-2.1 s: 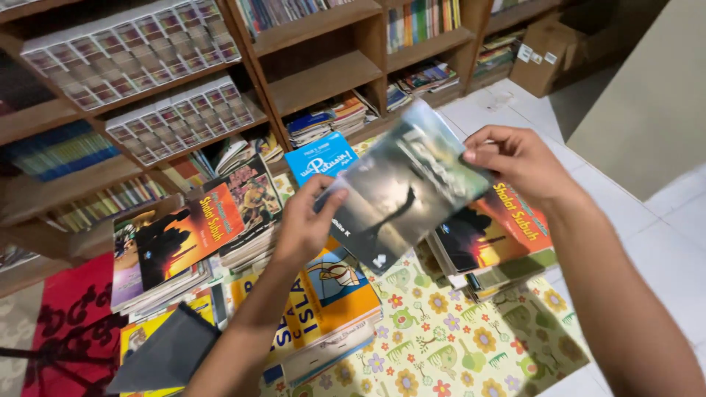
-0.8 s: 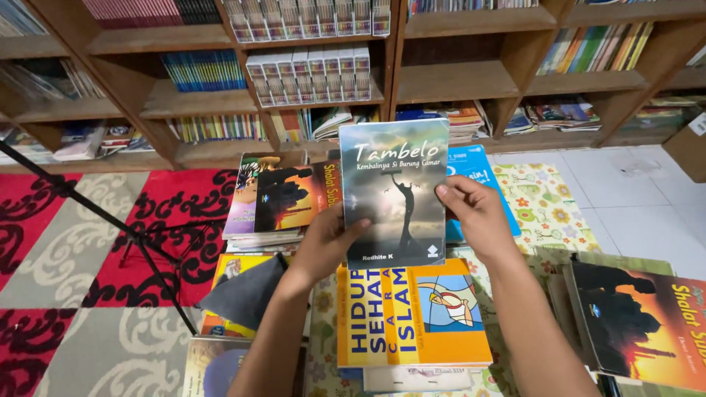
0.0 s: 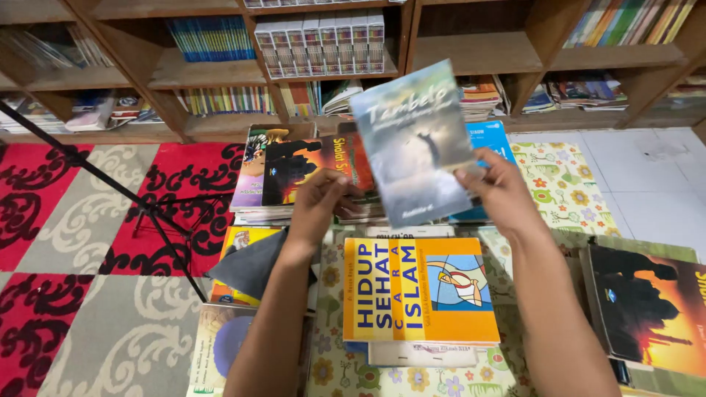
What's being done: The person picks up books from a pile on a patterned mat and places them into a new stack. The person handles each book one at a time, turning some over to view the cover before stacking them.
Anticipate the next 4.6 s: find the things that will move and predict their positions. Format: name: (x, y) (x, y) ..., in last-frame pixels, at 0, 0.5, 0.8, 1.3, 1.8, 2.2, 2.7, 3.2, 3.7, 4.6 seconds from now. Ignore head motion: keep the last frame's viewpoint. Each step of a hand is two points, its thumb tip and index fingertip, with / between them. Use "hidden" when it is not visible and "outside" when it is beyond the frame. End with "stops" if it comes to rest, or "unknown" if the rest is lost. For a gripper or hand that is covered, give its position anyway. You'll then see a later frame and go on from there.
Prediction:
dark Tambelo book: (417, 146) (489, 112) (487, 129) (482, 158) (478, 145) (412, 138) (386, 151) (387, 152) (375, 241) (290, 151)
orange Shalat Subuh book: (313, 169) (322, 168) (317, 168) (322, 170) (305, 139) (204, 175) (230, 266) (277, 284) stops
left hand: (344, 179)/(349, 181) (344, 198)/(344, 175) (335, 202)/(341, 174) (340, 198)/(351, 176) (297, 163)/(301, 152) (140, 153)/(171, 174) (206, 214)/(222, 211) (264, 234)/(257, 225) (351, 221)/(332, 203) (271, 159)/(267, 155)
right hand: (460, 174)/(461, 157) (522, 150)/(522, 143) (522, 156)/(520, 148) (521, 173)/(511, 172) (517, 170)/(511, 164) (456, 151)/(449, 150) (429, 140)/(424, 132) (432, 145)/(430, 131) (396, 190)/(395, 190) (322, 146)/(328, 136)

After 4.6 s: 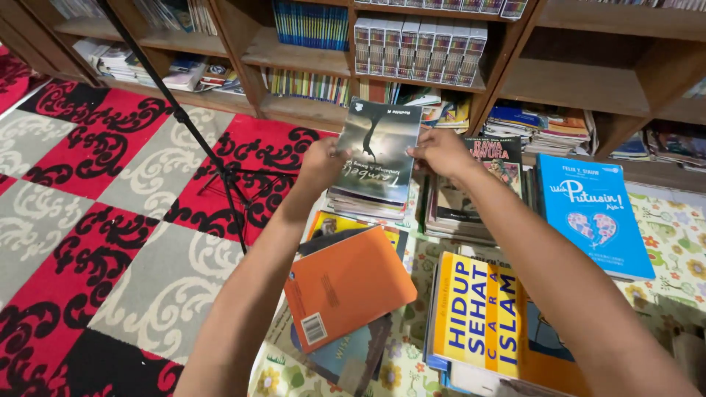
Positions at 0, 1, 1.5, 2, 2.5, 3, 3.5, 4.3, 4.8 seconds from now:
orange Shalat Subuh book: (347, 287) (347, 287) (342, 273) (376, 263) (442, 244) (603, 189) (510, 176) (516, 191) (516, 191)
left hand: (355, 155)/(351, 149) (353, 194)/(352, 177) (373, 310)/(369, 269) (342, 252)/(345, 251) (377, 191)/(404, 180) (538, 178)/(541, 169) (466, 168)/(457, 161) (487, 189)/(484, 189) (679, 295)/(652, 294)
right hand: (412, 152)/(418, 143) (407, 183)/(412, 191) (428, 225)/(438, 232) (453, 236)/(457, 245) (480, 271)/(478, 236) (600, 245)/(604, 226) (551, 207)/(552, 201) (639, 258)/(630, 266) outside

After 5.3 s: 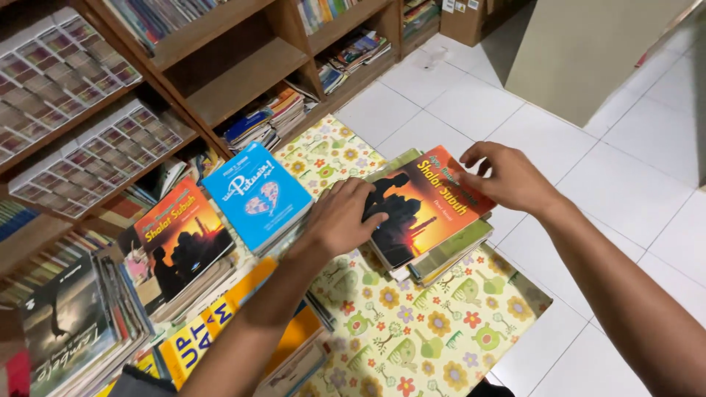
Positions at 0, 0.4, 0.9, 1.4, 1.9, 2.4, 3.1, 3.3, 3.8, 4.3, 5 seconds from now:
orange Shalat Subuh book: (183, 238) (183, 238) (183, 238) (183, 238) (183, 238) (183, 238) (183, 238) (183, 238) (175, 237) (195, 228) (165, 232)
orange Shalat Subuh book: (428, 205) (427, 202) (427, 203) (410, 171) (327, 166) (220, 299) (239, 330) (240, 331) (241, 339) stops
left hand: (381, 215)/(371, 191) (391, 218)/(368, 185) (390, 218)/(379, 185) (377, 180)/(366, 168) (294, 209)/(290, 202) (151, 291)/(154, 285) (192, 313)/(176, 306) (191, 315)/(176, 309) (164, 276)/(140, 275) (173, 256)/(160, 264) (124, 267)/(126, 262)
right hand: (462, 180)/(465, 166) (457, 190)/(465, 159) (454, 196)/(465, 174) (475, 152)/(481, 145) (363, 195)/(359, 183) (262, 274)/(273, 280) (253, 294)/(266, 282) (253, 292)/(264, 284) (210, 233)/(227, 231) (215, 220)/(226, 213) (183, 218)/(190, 215)

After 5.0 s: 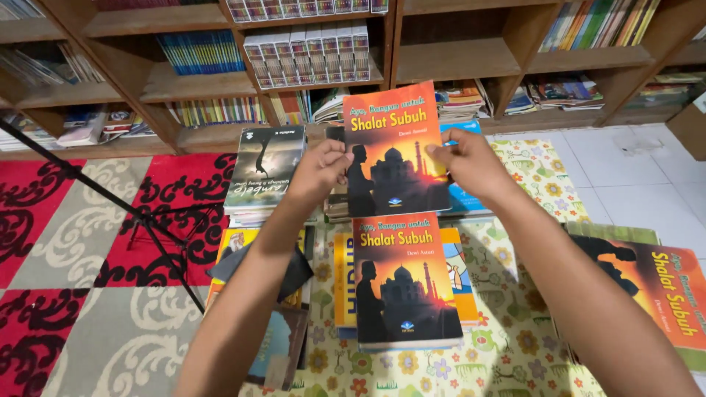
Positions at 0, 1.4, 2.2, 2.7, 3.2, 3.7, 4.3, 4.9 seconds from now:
orange Shalat Subuh book: (395, 150) (405, 267) (397, 280) stops
bunch of orange Shalat Subuh books: (651, 289) (651, 289) (651, 289) (651, 289) (625, 288) (626, 295) (568, 230) (414, 169)
left hand: (349, 157)/(348, 153) (362, 266)/(348, 264) (373, 251)/(359, 254) (535, 249)/(535, 246) (590, 245)/(565, 226) (632, 274)/(593, 272) (586, 198)/(574, 192) (406, 191)/(394, 169)
right hand: (434, 150)/(436, 150) (440, 272)/(448, 263) (469, 262)/(472, 260) (675, 258)/(665, 269) outside outside (645, 235)/(651, 222) (453, 193)/(452, 184)

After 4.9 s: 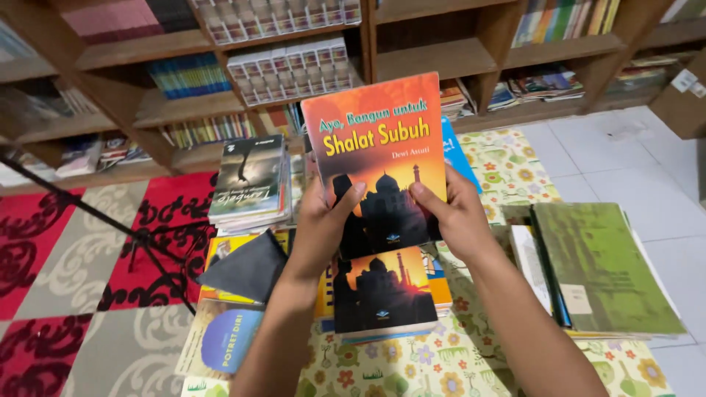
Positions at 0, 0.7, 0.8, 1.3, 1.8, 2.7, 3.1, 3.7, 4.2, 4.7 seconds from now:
bunch of orange Shalat Subuh books: (381, 165) (375, 190) (371, 193) (365, 195) (367, 206) (375, 180) (372, 192) (374, 216) (377, 253) (375, 263)
left hand: (367, 185)/(358, 166) (352, 212)/(348, 193) (352, 214)/(346, 200) (351, 210)/(341, 201) (347, 213)/(341, 210) (336, 213)/(337, 209) (335, 205)/(327, 231) (337, 205)/(336, 210) (345, 245)/(323, 205) (347, 252)/(324, 215)
right hand: (414, 185)/(414, 176) (394, 220)/(395, 198) (394, 219)/(394, 197) (383, 217)/(384, 199) (386, 220)/(386, 199) (403, 198)/(402, 197) (395, 204)/(402, 201) (408, 197)/(413, 191) (398, 228)/(406, 195) (393, 243)/(402, 195)

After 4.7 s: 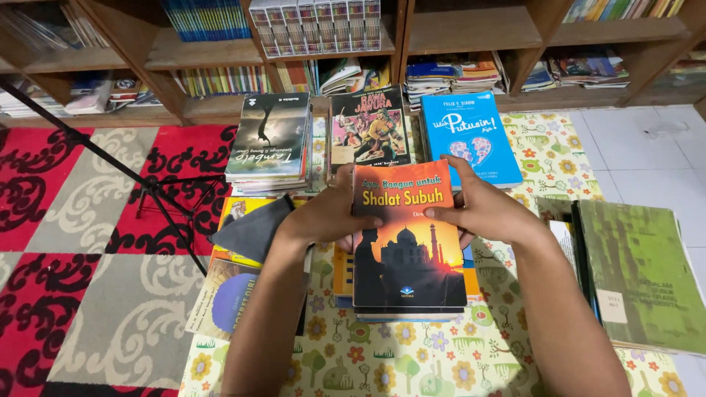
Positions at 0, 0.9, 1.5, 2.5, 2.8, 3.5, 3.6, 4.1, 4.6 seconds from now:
bunch of orange Shalat Subuh books: (406, 234) (407, 247) (405, 249) (394, 242) stops
green book with white label: (640, 275) (640, 275) (640, 275) (640, 275) (640, 275) (657, 270) (661, 270) (662, 268) (633, 193)
left hand: (377, 219)/(353, 178) (368, 198)/(367, 178) (370, 206)/(366, 181) (579, 230)/(568, 233) (589, 251)/(575, 232) (621, 246)/(596, 236) (633, 242)/(602, 230) (656, 253)/(627, 210) (580, 196)/(590, 165)
right hand: (430, 214)/(442, 163) (424, 186)/(425, 169) (422, 198)/(423, 181) outside outside (701, 281)/(705, 267) (700, 281)/(703, 267) (694, 282)/(700, 273) (674, 233)/(682, 213)

